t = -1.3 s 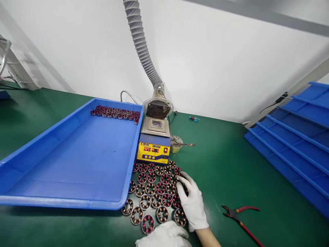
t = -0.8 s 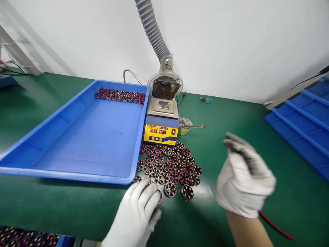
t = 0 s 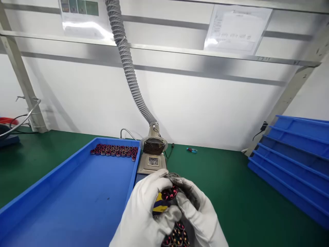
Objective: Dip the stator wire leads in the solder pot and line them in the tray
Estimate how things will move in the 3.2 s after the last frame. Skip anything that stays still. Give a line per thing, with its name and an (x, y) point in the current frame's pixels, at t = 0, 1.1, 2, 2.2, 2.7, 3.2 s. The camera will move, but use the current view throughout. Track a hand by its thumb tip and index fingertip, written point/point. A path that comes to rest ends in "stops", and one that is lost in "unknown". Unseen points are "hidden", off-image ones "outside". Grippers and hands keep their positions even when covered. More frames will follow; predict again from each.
ring stator with red windings: (169, 193) (168, 220) (157, 204) (156, 202) stops
left hand: (169, 203)/(171, 185) (167, 223)/(169, 212) (149, 209)/(157, 199) (133, 187)/(138, 187) (133, 196)/(139, 185) (130, 205)/(141, 190)
right hand: (177, 192)/(173, 181) (184, 200)/(182, 206) (158, 197)/(156, 187) (158, 198)/(154, 187) (163, 195)/(150, 188) (161, 198)/(152, 187)

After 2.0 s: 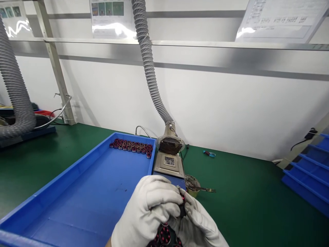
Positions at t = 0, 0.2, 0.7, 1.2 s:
left hand: (183, 212)/(187, 203) (161, 186)/(165, 186) (159, 194)/(165, 184) (156, 202)/(168, 189)

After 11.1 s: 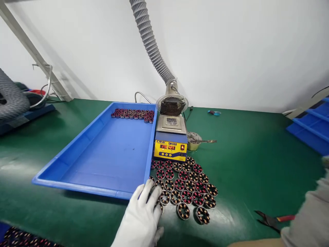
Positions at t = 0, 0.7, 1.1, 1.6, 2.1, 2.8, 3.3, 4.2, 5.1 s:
ring stator with copper windings: (158, 209) (203, 137) (179, 140) (183, 152) (176, 143) (173, 141) (173, 143) (167, 147) (170, 144)
left hand: (167, 227)/(158, 206) (200, 146)/(197, 129) (178, 144)/(176, 132) (194, 153)/(185, 146) (169, 142)/(179, 130) (169, 139)/(174, 139) (158, 140)/(171, 142) (166, 143)/(171, 140) (174, 153)/(175, 133)

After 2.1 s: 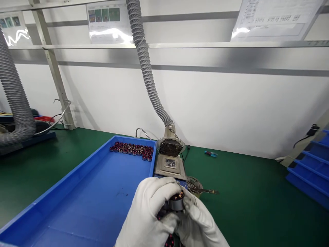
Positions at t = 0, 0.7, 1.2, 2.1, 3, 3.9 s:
ring stator with copper windings: (176, 201) (174, 201) (174, 202) (168, 207) (171, 204) (169, 207)
left hand: (170, 200)/(180, 188) (171, 206)/(175, 200) (159, 198)/(172, 202) (167, 203)/(172, 199) (175, 219)/(176, 193) (143, 194)/(144, 187)
right hand: (173, 191)/(169, 184) (179, 195)/(169, 189) (182, 197)/(173, 187) (172, 199)/(164, 186) (181, 199)/(171, 195) (178, 203)/(169, 190)

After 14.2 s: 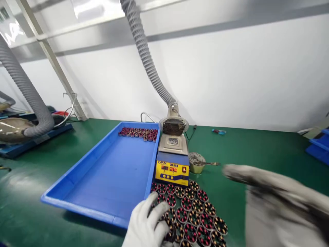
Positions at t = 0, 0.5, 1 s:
ring stator with copper windings: hidden (175, 160) (170, 176)
left hand: (171, 226)/(164, 221) (170, 168)/(171, 154) (181, 185)/(173, 170)

